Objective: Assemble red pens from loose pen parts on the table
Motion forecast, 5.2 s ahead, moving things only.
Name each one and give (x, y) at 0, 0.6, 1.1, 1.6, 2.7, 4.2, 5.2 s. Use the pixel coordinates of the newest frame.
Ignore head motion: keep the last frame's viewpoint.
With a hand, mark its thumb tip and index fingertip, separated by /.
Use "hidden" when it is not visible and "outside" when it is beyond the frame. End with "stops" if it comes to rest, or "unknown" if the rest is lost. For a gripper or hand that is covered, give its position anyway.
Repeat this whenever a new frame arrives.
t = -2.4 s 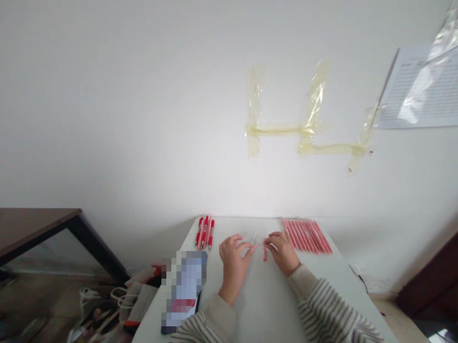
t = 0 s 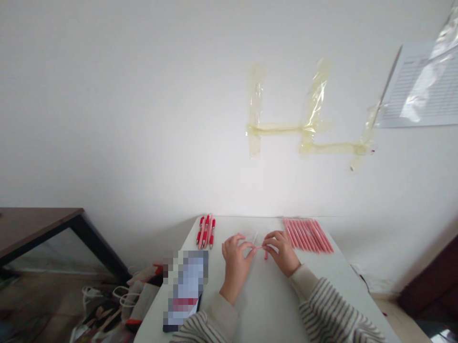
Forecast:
pink upper pen barrel with clip: (266, 253) (266, 253) (266, 253) (266, 253) (267, 245) (263, 246) (266, 236)
right hand: (264, 245)/(262, 246) (264, 244)/(262, 245) (264, 244)/(261, 244) (275, 241)/(263, 238) (272, 242)/(269, 242) stops

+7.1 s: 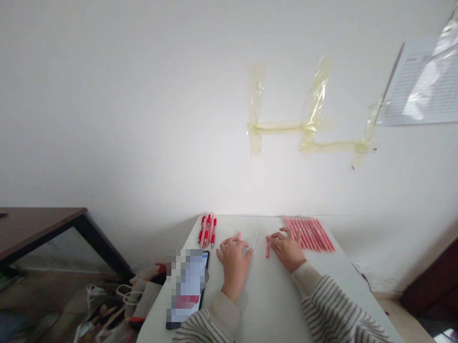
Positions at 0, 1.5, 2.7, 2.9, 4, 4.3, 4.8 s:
thin white ink refill: (255, 241) (257, 244) (266, 234) (268, 235) (265, 235) (264, 237) (261, 237)

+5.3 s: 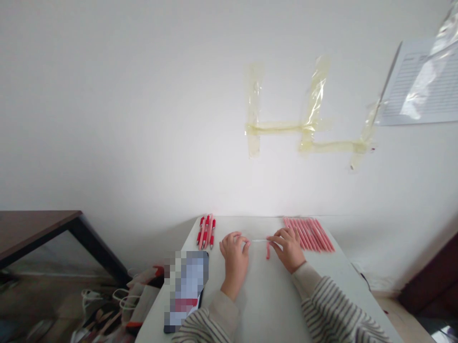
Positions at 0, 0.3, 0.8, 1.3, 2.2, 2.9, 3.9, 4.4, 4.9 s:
pink lower pen barrel: hidden hidden hidden hidden hidden (238, 240) (246, 239) (249, 240) (246, 237)
left hand: (247, 244)/(248, 243) (246, 244)/(247, 243) (245, 243)/(246, 243) (248, 244)/(250, 244) (245, 244)/(246, 237) (236, 247)/(234, 243) (241, 245)/(242, 242) (242, 245)/(245, 241) (239, 242)/(241, 238)

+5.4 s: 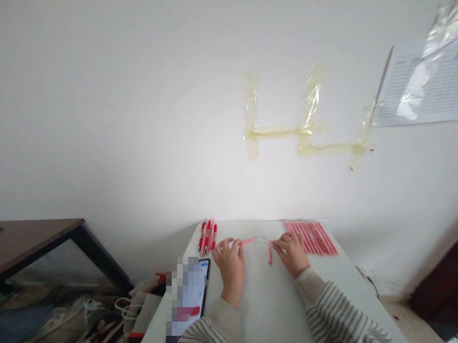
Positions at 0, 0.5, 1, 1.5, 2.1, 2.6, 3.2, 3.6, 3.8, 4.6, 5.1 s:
pink upper pen barrel with clip: (270, 254) (270, 254) (270, 254) (270, 254) (270, 254) (270, 254) (270, 254) (270, 254) (270, 254) (270, 256) (271, 244)
pink lower pen barrel: (246, 242) (250, 244) (258, 248) (256, 246) (257, 249) (256, 250) (257, 251) (257, 251) (256, 251) (245, 246) (246, 247)
thin white ink refill: (266, 241) (263, 244) (267, 247) (266, 244) (268, 248) (266, 248) (266, 248) (267, 249) (266, 247) (256, 238) (258, 240)
left hand: (239, 247)/(242, 242) (241, 248)/(245, 242) (251, 249)/(253, 247) (249, 247)/(250, 245) (250, 250)/(253, 248) (251, 251)/(252, 248) (255, 252)/(255, 251) (256, 253)/(255, 252) (255, 251)/(254, 251) (243, 247)/(243, 247) (243, 247)/(245, 248)

